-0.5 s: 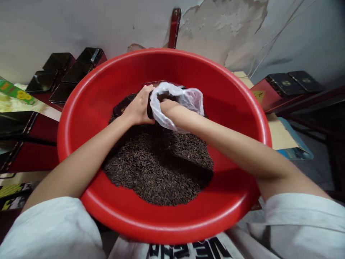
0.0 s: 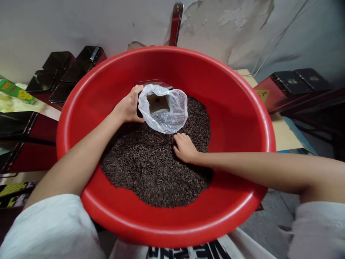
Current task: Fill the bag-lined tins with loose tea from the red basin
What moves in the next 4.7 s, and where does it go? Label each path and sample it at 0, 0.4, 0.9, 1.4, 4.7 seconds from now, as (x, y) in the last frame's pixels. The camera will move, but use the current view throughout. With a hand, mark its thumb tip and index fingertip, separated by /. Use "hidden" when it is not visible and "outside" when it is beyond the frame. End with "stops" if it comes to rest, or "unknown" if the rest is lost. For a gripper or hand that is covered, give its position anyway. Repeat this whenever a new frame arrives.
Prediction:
right hand: (175, 144)/(172, 144) (185, 107)/(191, 102) (178, 113)/(186, 108) (181, 148)/(181, 137) (167, 104)/(166, 115)

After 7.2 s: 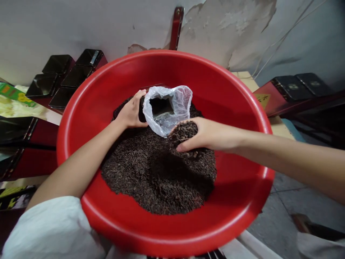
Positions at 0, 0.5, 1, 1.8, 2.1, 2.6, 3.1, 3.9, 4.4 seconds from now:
red tea tin lined with a clear plastic bag: (163, 109) (157, 106) (163, 107) (160, 112) (161, 112) (156, 112) (157, 103) (154, 89) (162, 110)
left hand: (149, 125)/(147, 94) (149, 122)/(147, 92) (149, 124)/(147, 93) (148, 124)/(147, 96) (148, 123)/(147, 95) (147, 124)/(148, 95) (147, 121)/(143, 92) (149, 116)/(135, 88) (147, 127)/(146, 96)
right hand: (177, 150)/(171, 139) (154, 109)/(150, 95) (157, 184)/(147, 141) (157, 172)/(147, 153) (169, 180)/(161, 164) (157, 103)/(156, 106) (156, 121)/(154, 112) (166, 145)/(169, 135) (168, 157)/(169, 141)

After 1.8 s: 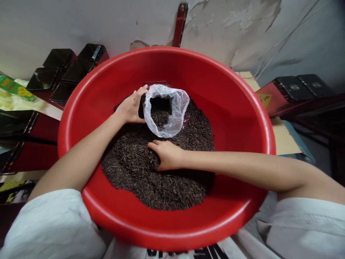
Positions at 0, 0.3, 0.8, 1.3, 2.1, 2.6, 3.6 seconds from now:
red tea tin lined with a clear plastic bag: (162, 109) (162, 109) (158, 109) (158, 100) (156, 85) (163, 106) (162, 105)
left hand: (149, 121)/(149, 92) (149, 120)/(148, 92) (148, 121)/(149, 91) (148, 118)/(144, 88) (150, 113)/(137, 84) (148, 123)/(148, 92) (148, 117)/(147, 94)
right hand: (157, 169)/(147, 150) (169, 176)/(161, 161) (159, 99)/(158, 102) (158, 117)/(156, 107) (166, 142)/(170, 133) (168, 154)/(170, 138) (164, 119)/(165, 128)

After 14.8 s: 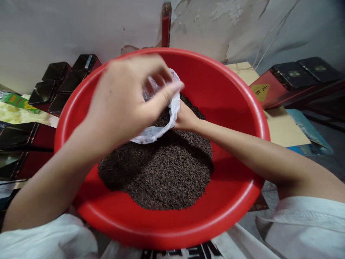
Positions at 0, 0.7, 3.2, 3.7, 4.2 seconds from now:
red tea tin lined with a clear plastic bag: (161, 112) (165, 112) (155, 113) (157, 118) (161, 102)
left hand: (170, 86)/(158, 64) (159, 100)/(151, 58) unknown

